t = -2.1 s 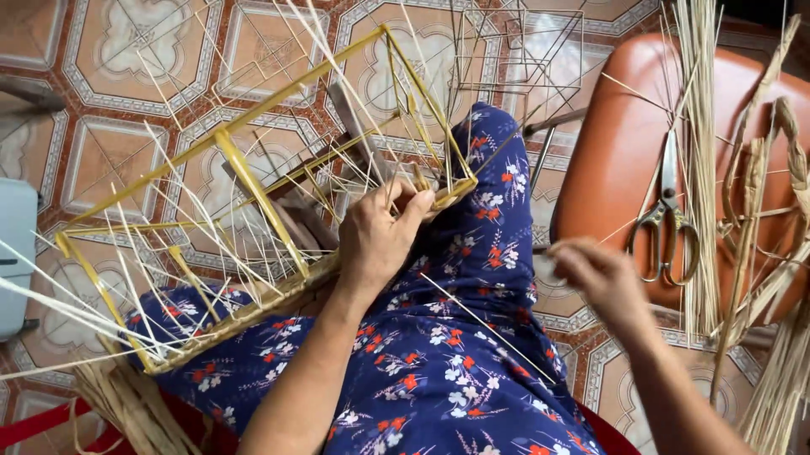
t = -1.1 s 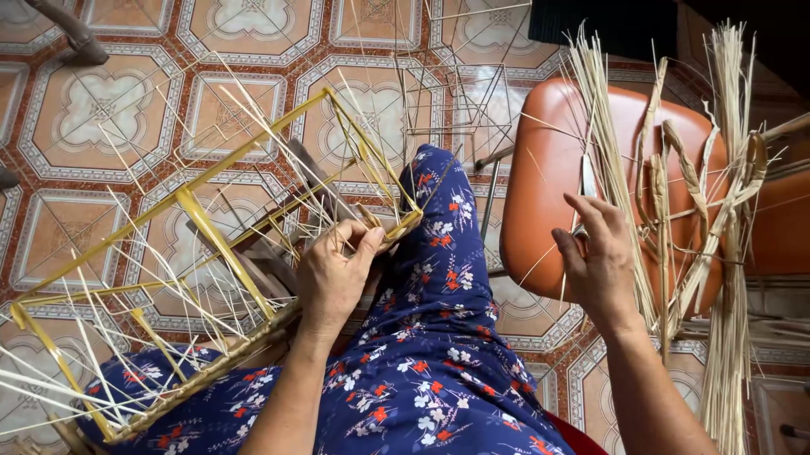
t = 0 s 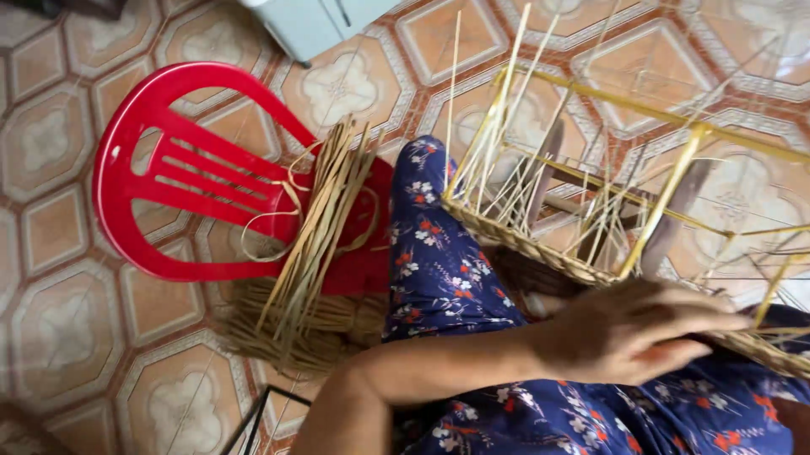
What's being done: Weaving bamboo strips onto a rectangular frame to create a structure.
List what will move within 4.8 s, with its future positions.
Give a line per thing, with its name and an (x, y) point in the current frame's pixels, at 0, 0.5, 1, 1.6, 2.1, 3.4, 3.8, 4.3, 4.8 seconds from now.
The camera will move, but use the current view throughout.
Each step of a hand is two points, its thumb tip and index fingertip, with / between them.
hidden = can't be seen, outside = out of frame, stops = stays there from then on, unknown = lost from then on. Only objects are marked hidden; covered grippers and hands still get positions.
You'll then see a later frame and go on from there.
flat dried fiber strip: (246, 234) (246, 234) (279, 251) (210, 163) hidden (471, 266) (437, 252) (624, 274) (414, 200)
left hand: (706, 352)/(725, 314) (299, 204)/(301, 200) (276, 200)/(272, 209) (132, 92)/(166, 90) unknown

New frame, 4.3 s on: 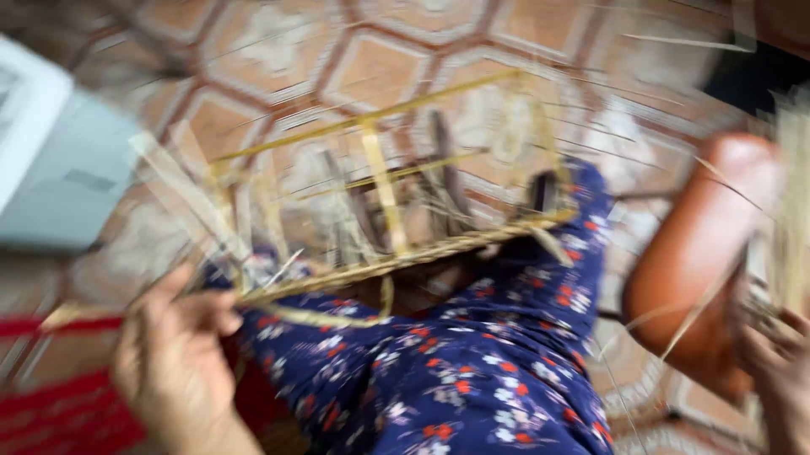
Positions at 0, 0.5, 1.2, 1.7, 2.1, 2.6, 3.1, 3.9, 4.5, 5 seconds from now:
metal scissors: (757, 303) (537, 360) outside (182, 417) (118, 433) (289, 380) (666, 315) outside stops
flat dried fiber strip: (297, 316) (39, 445) outside (37, 454) (68, 439) outside (433, 414) (569, 288) (599, 204) (583, 193)
left hand: (146, 309)/(180, 284) outside/(37, 364) outside outside (155, 389)/(75, 355) (270, 340)/(286, 330) (421, 325)/(427, 315) (553, 278)/(554, 262) (530, 222)/(530, 180) (522, 215)/(527, 207)
right hand: (700, 316)/(731, 293) (534, 344)/(516, 318) (145, 412)/(165, 449) (222, 412)/(243, 383) (242, 433)/(232, 348) (363, 389)/(361, 303) (625, 317)/(651, 270) (564, 306)/(559, 274) (605, 222)/(601, 218) (583, 211)/(589, 204)

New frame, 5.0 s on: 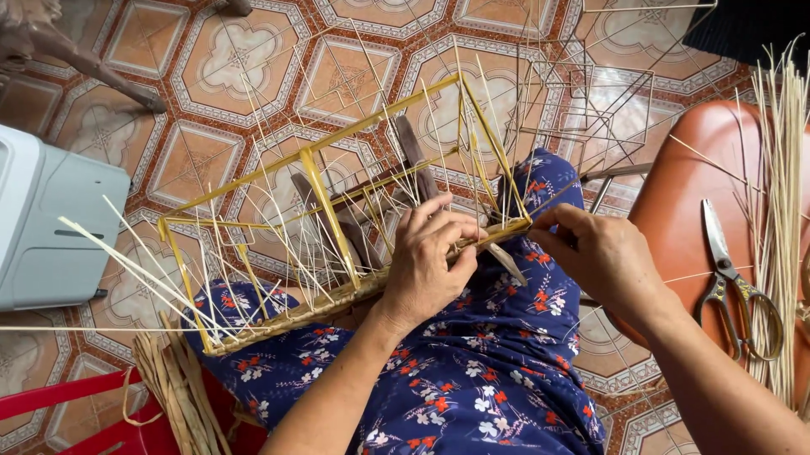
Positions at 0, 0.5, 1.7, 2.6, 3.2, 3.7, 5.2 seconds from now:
flat dried fiber strip: (519, 229) (640, 279) (486, 207) (467, 188) (481, 193) (484, 206) (516, 263)
left hand: (473, 247)/(475, 239) (486, 244)/(477, 241) (491, 240)/(480, 241) (492, 234)/(477, 238) (491, 231)/(473, 231) (496, 246)/(479, 228) (491, 236)/(477, 233)
right hand: (535, 236)/(543, 227) (525, 253)/(519, 236) (492, 177)/(487, 161) (459, 169)/(456, 153) (481, 212)/(484, 209) (491, 207)/(494, 198) (553, 290)/(557, 284)

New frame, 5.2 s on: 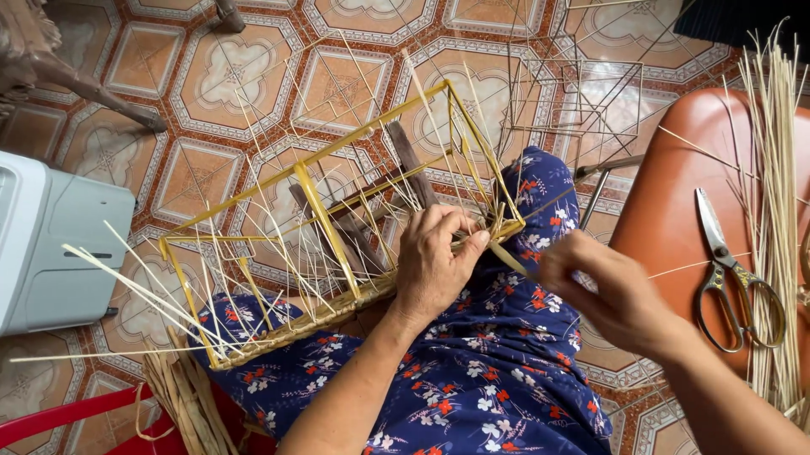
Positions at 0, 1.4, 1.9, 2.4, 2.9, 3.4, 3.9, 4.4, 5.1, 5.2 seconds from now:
flat dried fiber strip: (513, 262) (500, 170) (539, 238) (490, 213) (494, 210) (497, 197) (493, 207) (499, 206) (492, 220) (496, 218)
left hand: (486, 236)/(473, 233) (497, 244)/(486, 237) (493, 239)/(486, 231) (488, 229)/(486, 227) (513, 270)/(494, 243) (511, 236)/(496, 223) (511, 228)/(492, 214) (513, 236)/(490, 219) (503, 240)/(483, 207) (505, 239)/(493, 218)
right hand: (551, 287)/(554, 281) (499, 209)/(493, 195) (502, 237)/(499, 231) (514, 198)/(472, 188) (485, 179)/(477, 165) (506, 189)/(495, 173) (493, 204)/(499, 196) (494, 218)/(499, 197) (499, 211)/(493, 206) (503, 213)/(498, 214)

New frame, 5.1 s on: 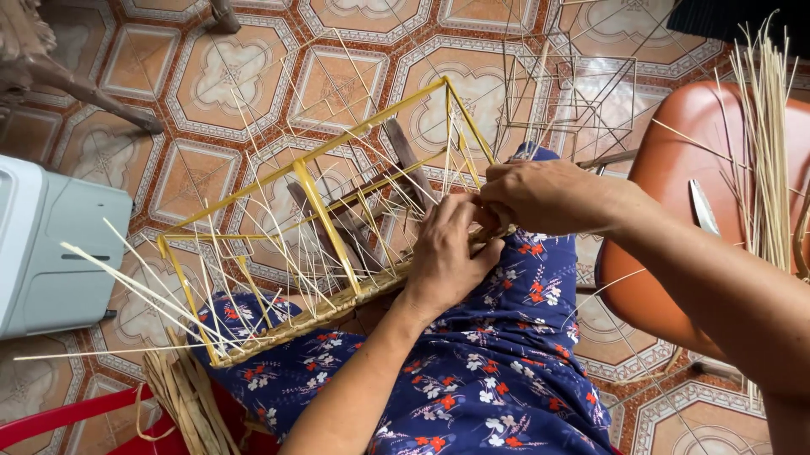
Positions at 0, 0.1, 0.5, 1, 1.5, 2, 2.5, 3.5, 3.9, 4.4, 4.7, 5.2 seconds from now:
flat dried fiber strip: (487, 217) (491, 216) (493, 208) (527, 256) (552, 275) (534, 261) (495, 176) (494, 205) (493, 214) (502, 222) (514, 230) (540, 224)
left hand: (498, 238)/(478, 205) (501, 237)/(488, 215) (489, 223)/(480, 222) (489, 223)/(479, 228) (489, 225)/(480, 215) (497, 219)/(491, 222) (507, 234)/(485, 218) (500, 238)/(483, 219) (502, 239)/(478, 205) (505, 226)/(490, 225) (500, 222)/(484, 222) (506, 232)/(500, 227)
right hand: (494, 208)/(488, 204) (498, 211)/(494, 212) (519, 242)/(515, 222) (578, 284)/(571, 277) (521, 263)/(512, 246) (519, 244)/(504, 236) (505, 170)/(491, 141) (500, 210)/(512, 206) (513, 216)/(510, 209) (529, 244)/(519, 226) (533, 247)/(530, 236) (575, 215)/(580, 207)

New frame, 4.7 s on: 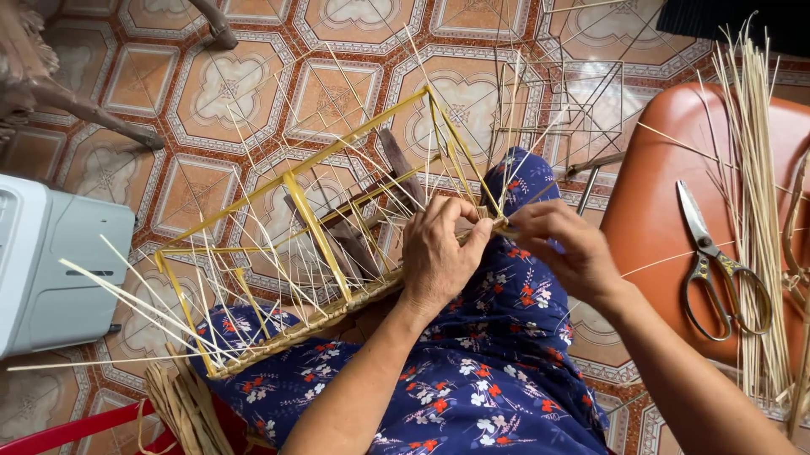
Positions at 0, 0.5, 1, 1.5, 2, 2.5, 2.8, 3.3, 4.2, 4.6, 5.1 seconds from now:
flat dried fiber strip: (504, 229) (528, 221) (487, 185) (496, 209) (488, 218) (479, 215) (496, 221) (521, 228) (527, 222) (480, 199) (477, 204)
left hand: (490, 221)/(474, 222) (495, 231)/(489, 226) (498, 232)/(481, 223) (494, 237)/(477, 221) (494, 233)/(473, 212) (505, 228)/(474, 213) (496, 222)/(479, 222) (490, 219)/(474, 219) (491, 231)/(482, 227) stops
right hand: (523, 245)/(520, 234) (561, 211)/(566, 203) (492, 149)/(492, 137) (503, 188)/(488, 181) (495, 210)/(483, 212) (499, 219)/(491, 211) (519, 231)/(517, 218) (556, 226)/(552, 243) (543, 221)/(526, 225) (477, 198)/(472, 193) (519, 209)/(506, 212)

